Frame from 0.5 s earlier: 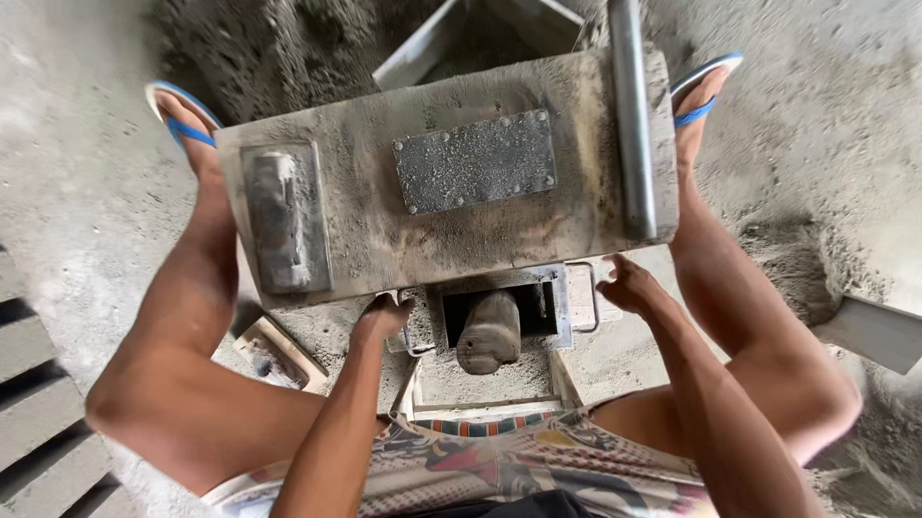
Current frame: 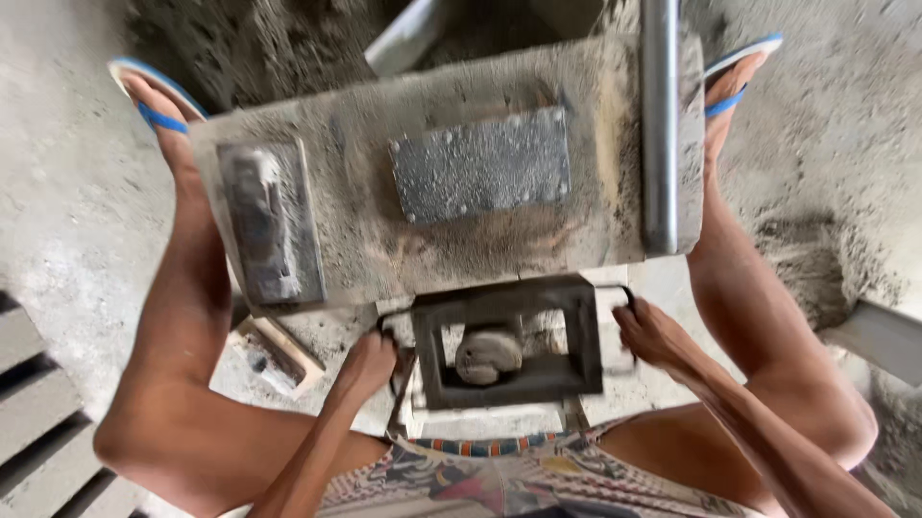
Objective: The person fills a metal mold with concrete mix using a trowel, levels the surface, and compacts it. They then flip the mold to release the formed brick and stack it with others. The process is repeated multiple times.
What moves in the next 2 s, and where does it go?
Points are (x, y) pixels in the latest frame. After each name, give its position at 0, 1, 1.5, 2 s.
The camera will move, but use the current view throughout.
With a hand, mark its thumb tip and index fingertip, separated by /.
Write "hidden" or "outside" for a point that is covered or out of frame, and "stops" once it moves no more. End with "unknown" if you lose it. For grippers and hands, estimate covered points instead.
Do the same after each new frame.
rectangular metal mold with handles: (507, 342) (493, 173) (451, 155) hidden
flat metal scraper plate: (405, 36) (405, 36) outside outside
flat metal scraper plate: (568, 16) (568, 16) outside outside
left hand: (393, 330)/(392, 347) (287, 110)/(310, 133) (433, 13)/(418, 19) outside
right hand: (610, 313)/(622, 327) (665, 82)/(646, 98) outside outside

